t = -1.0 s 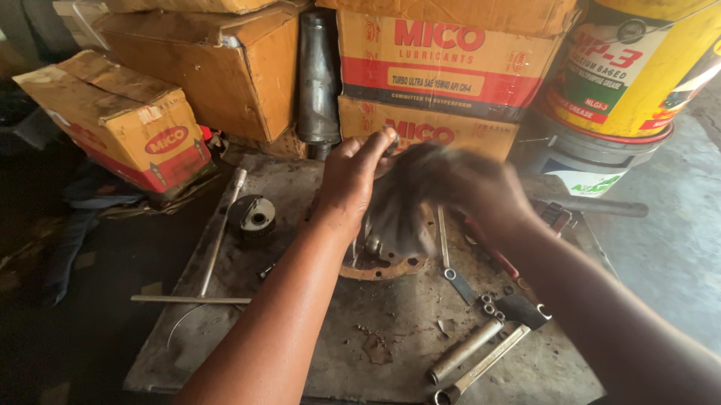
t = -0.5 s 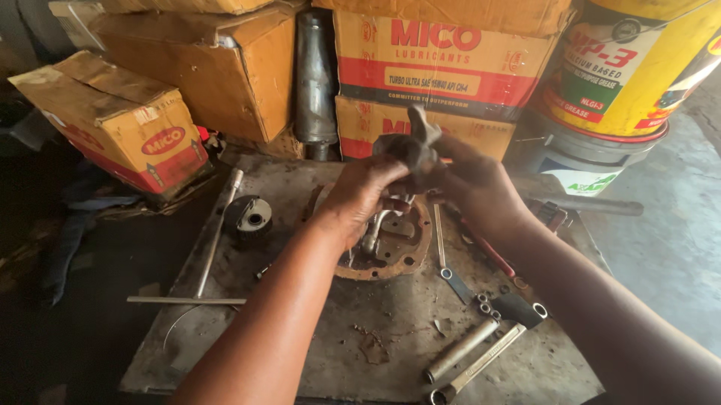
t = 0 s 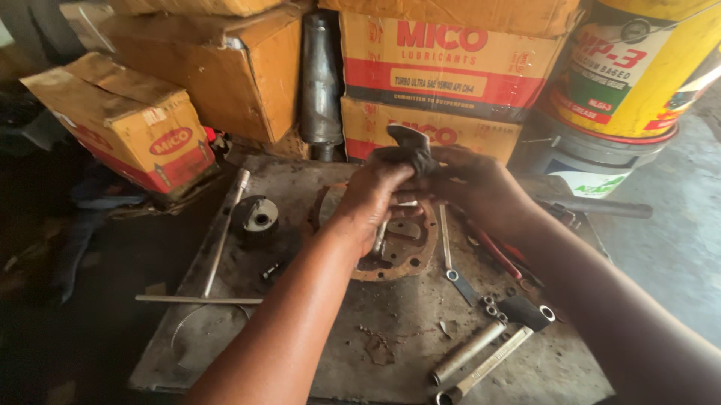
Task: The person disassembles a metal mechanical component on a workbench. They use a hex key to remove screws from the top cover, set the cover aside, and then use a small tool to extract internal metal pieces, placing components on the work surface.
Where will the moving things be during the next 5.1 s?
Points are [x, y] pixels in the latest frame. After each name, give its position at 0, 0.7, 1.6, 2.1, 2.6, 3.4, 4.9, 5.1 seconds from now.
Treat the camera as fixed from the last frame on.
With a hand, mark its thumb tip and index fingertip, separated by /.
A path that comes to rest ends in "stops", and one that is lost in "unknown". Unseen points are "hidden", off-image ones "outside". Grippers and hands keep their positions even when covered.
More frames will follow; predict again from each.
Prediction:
dirty grey rag: [410, 155] [420, 148] [426, 187] [424, 201] [418, 214] [421, 187] stops
left hand: [410, 162]/[416, 155] [419, 155]/[434, 150] [420, 165]/[424, 186] [415, 173]/[421, 189] [410, 170]/[415, 189] [410, 174]/[422, 187] [411, 163]/[426, 180] [416, 168]/[426, 179]
right hand: [432, 184]/[419, 160] [441, 160]/[431, 159] [427, 178]/[437, 177] [430, 185]/[435, 180] [428, 180]/[413, 190] [408, 206]/[410, 159] [433, 174]/[426, 176] [425, 178]/[421, 164]

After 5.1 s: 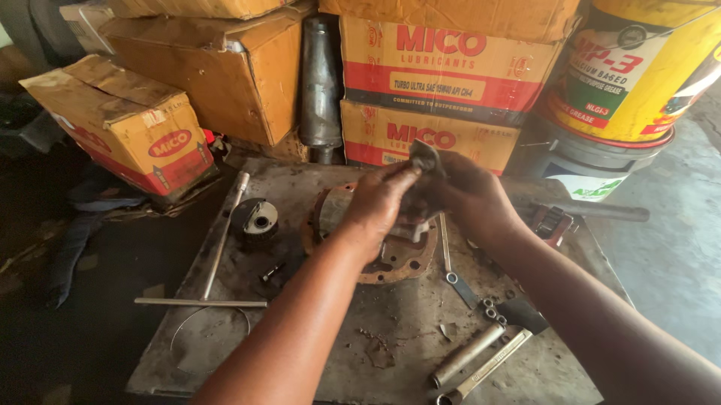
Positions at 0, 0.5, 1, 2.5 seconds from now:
dirty grey rag: [421, 189] [434, 202] [444, 221] [414, 331]
left hand: [416, 168]/[427, 179] [414, 159]/[431, 179] [414, 151]/[432, 181] [387, 173]/[395, 193]
right hand: [426, 178]/[422, 164] [434, 169]/[436, 171] [432, 164]/[432, 169] [425, 250]/[415, 255]

